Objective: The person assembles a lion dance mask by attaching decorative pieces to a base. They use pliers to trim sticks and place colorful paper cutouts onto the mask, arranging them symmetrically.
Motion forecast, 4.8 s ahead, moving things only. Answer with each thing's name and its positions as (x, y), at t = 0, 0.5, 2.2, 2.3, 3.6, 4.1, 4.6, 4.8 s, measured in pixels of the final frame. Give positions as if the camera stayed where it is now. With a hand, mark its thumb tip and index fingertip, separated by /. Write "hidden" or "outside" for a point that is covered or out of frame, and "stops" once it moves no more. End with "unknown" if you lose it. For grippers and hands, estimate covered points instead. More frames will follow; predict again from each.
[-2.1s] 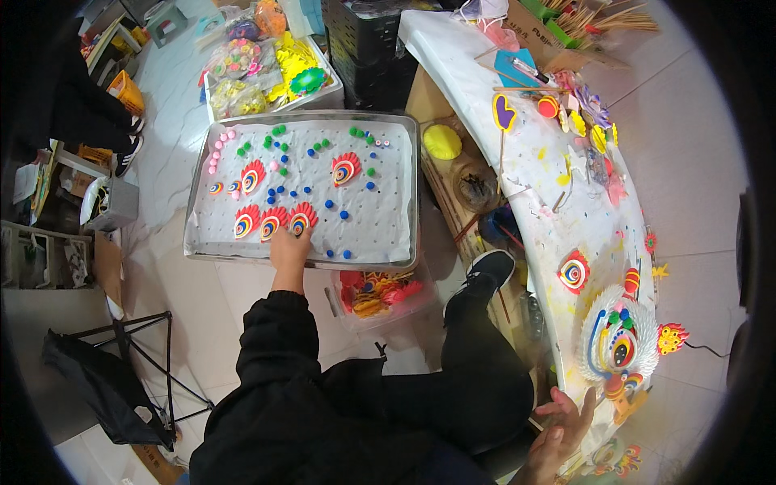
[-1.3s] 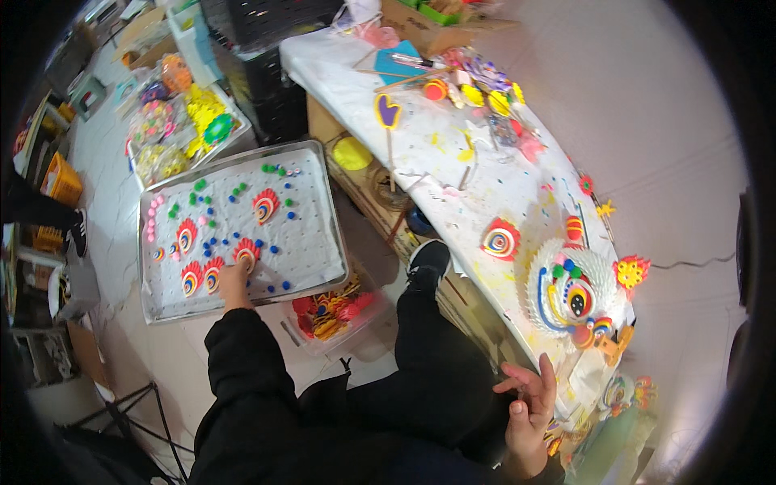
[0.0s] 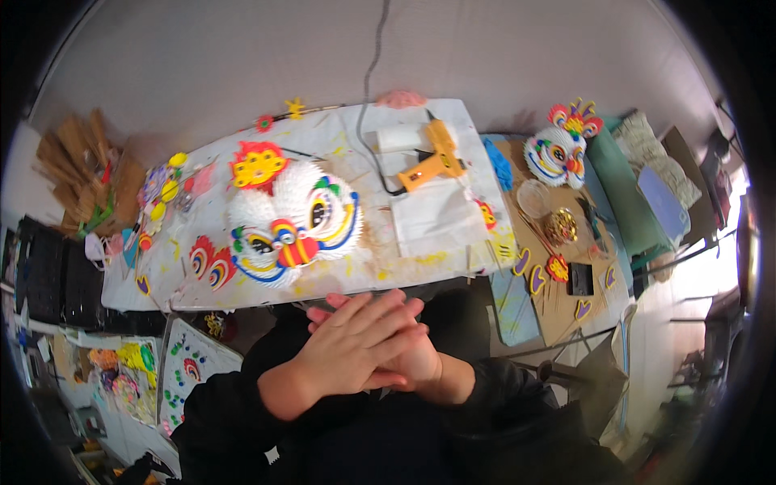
left hand: (398, 371)/(408, 320) (392, 326)/(407, 303) (424, 295)/(424, 275) (414, 298)/(408, 277) (106, 198)/(106, 202) (91, 210)/(93, 212) (83, 240)/(89, 236) (107, 306)/(104, 302)
right hand: (399, 292)/(336, 296) (531, 297)/(531, 301) (520, 279)/(516, 282) (528, 275)/(525, 276) (432, 326)/(436, 327) (412, 333)/(416, 332) (413, 350)/(416, 356) (439, 345)/(437, 351)

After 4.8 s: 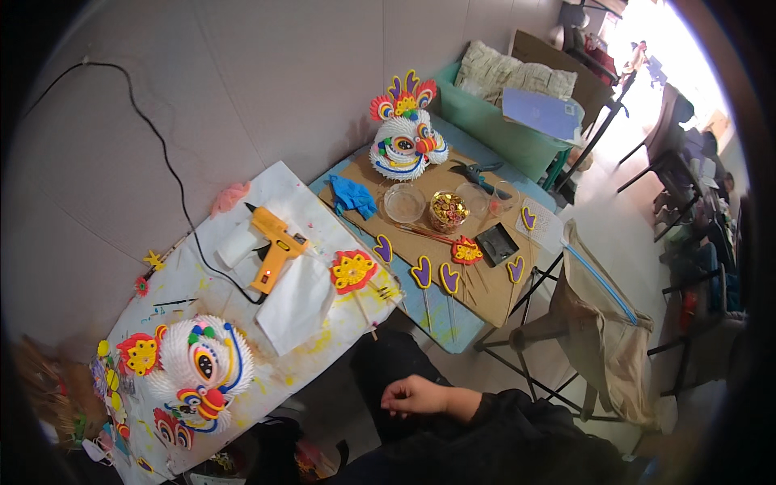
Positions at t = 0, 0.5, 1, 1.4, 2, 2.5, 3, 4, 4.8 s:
red flame-edged ear piece with rainbow rings: (182, 435) (182, 435) (182, 435) (182, 435) (182, 435) (182, 435) (182, 435) (188, 421) (191, 423)
thin bamboo stick: hidden hidden hidden hidden hidden hidden (458, 281) (353, 412) (362, 393)
thin bamboo stick: hidden hidden hidden hidden hidden hidden (463, 270) (359, 404) (369, 382)
thin red paintbrush: (427, 233) (418, 233) (413, 193) (430, 191) (430, 191) (430, 191) hidden hidden hidden
left hand: outside (168, 483)/(156, 480) (174, 478)/(160, 472) (180, 473)/(165, 468) (178, 463)/(164, 460) (183, 482)/(172, 481) outside (188, 428)/(191, 433) (193, 425)/(190, 431)
right hand: (386, 399)/(389, 403) (444, 248)/(444, 245) (436, 191)/(433, 189) (418, 236)/(416, 233) (412, 241)/(412, 238) (413, 238)/(413, 236) (459, 282)/(455, 259) (366, 424)/(357, 420) (376, 405)/(366, 401)

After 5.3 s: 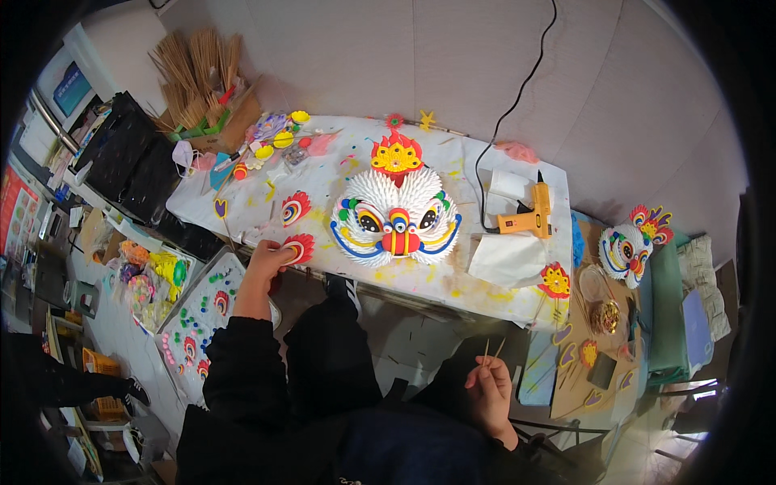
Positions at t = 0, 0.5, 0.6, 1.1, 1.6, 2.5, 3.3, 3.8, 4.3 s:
red flame-edged ear piece with rainbow rings: (297, 250) (298, 249) (285, 245) (409, 263) (427, 268) (427, 272) (432, 277) (436, 284) (443, 292)
thin bamboo stick: (485, 353) (482, 356) (477, 357) (432, 336) (437, 334) (438, 336) (440, 339) (440, 344) (447, 343)
thin bamboo stick: (498, 350) (494, 353) (489, 355) (451, 336) (455, 336) (456, 337) (460, 339) (460, 340) (466, 336)
left hand: (294, 251)/(282, 248) (285, 249)/(288, 253) (272, 248)/(278, 252) (402, 284)/(414, 269) (429, 290)/(438, 274) (433, 294)/(438, 275) (444, 308)/(443, 289) (446, 314)/(447, 299) (451, 324)/(457, 304)
right hand: (484, 369)/(479, 360) (483, 371)/(476, 365) (477, 373)/(470, 366) (436, 353)/(425, 338) (443, 351)/(431, 331) (443, 351)/(432, 330) (444, 353)/(433, 342) (445, 356)/(432, 347) (450, 350)/(438, 339)

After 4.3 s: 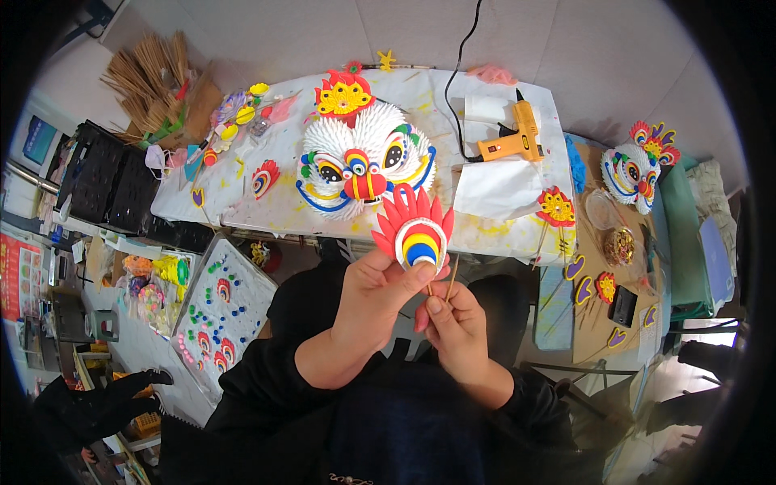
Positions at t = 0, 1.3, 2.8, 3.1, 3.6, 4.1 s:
red flame-edged ear piece with rainbow rings: (416, 233) (423, 246) (236, 187) stops
thin bamboo stick: (430, 292) (433, 299) (247, 219) hidden hidden hidden
thin bamboo stick: (452, 281) (460, 286) (345, 270) (357, 275) (371, 258) (384, 259)
left hand: (426, 269)/(432, 245) (431, 272)/(440, 256) (223, 184)/(212, 193) (278, 182)/(260, 185) (307, 147)/(288, 138) (318, 141)/(308, 132)
right hand: (434, 300)/(420, 288) (437, 305)/(420, 300) (348, 278)/(339, 288) (360, 285)/(352, 290) (375, 274)/(366, 281) (391, 273)/(376, 281)

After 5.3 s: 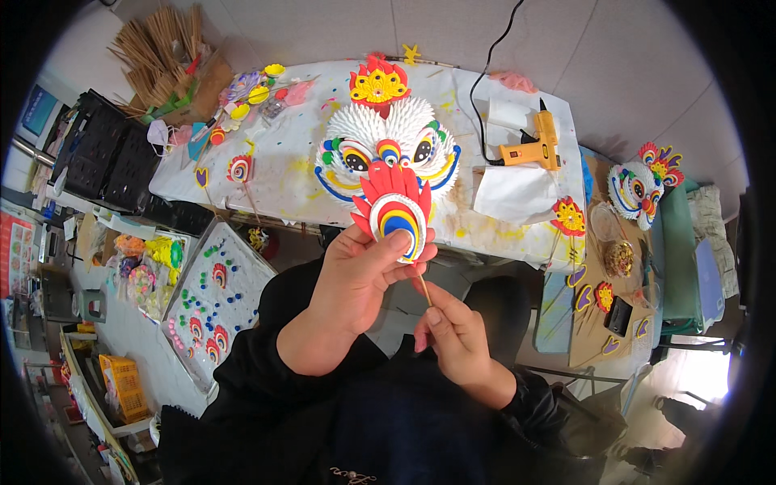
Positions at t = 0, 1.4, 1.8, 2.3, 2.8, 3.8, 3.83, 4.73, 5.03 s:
red flame-edged ear piece with rainbow rings: (395, 216) (433, 227) (442, 223) (448, 236) (451, 243) (459, 235) (458, 235) (463, 250) (461, 240)
thin bamboo stick: (426, 291) (441, 297) (444, 292) (447, 300) (449, 305) (454, 298) (453, 299) (456, 308) (444, 295)
left hand: (398, 232)/(408, 219) (446, 261)/(448, 238) (455, 252)/(456, 224) (456, 268)/(462, 245) (456, 274)/(464, 252) (466, 267)/(471, 239) (466, 268)/(471, 241) (470, 284)/(476, 257) (465, 278)/(469, 252)
right hand: (429, 312)/(414, 280) (442, 314)/(425, 290) (444, 308)/(419, 303) (444, 315)/(424, 311) (447, 318)/(425, 314) (450, 309)/(431, 302) (450, 309)/(431, 303) (454, 312)/(437, 298) (453, 304)/(435, 295)

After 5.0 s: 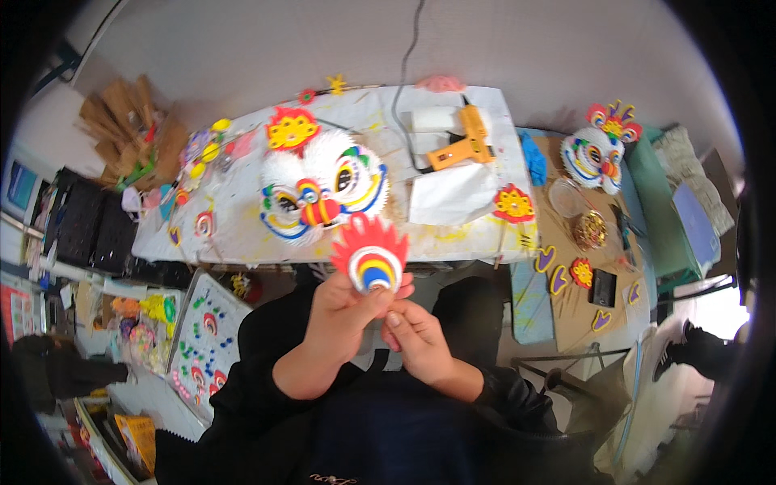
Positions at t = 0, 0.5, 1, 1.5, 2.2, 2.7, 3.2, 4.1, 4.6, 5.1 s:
red flame-edged ear piece with rainbow rings: (372, 257) (293, 224) (301, 232) (313, 220) (354, 192) (361, 185) (373, 181) (366, 195) (288, 212) (245, 299)
thin bamboo stick: (375, 310) (346, 292) (344, 298) (347, 295) (397, 245) (403, 243) (410, 246) (412, 258) (356, 314) (319, 380)
teal-handled cutting pliers: (623, 224) (623, 224) (623, 224) (623, 224) (618, 222) (619, 228) (618, 225) (650, 212) (664, 218) (420, 392)
left hand: (386, 291)/(392, 266) (305, 257)/(301, 226) (305, 257)/(308, 233) (314, 244)/(315, 225) (372, 223)/(362, 196) (374, 207)/(366, 188) (382, 205)/(374, 186) (384, 227)/(374, 201) (298, 252)/(304, 223) (256, 329)/(266, 303)
right hand: (391, 316)/(372, 311) (447, 255)/(434, 242) (578, 330)/(581, 326) (607, 268)/(609, 267) (627, 233)/(627, 235) (626, 241)/(626, 244) (625, 241)/(626, 241) (651, 225)/(653, 221) (658, 271)/(653, 236) (450, 425)/(430, 392)

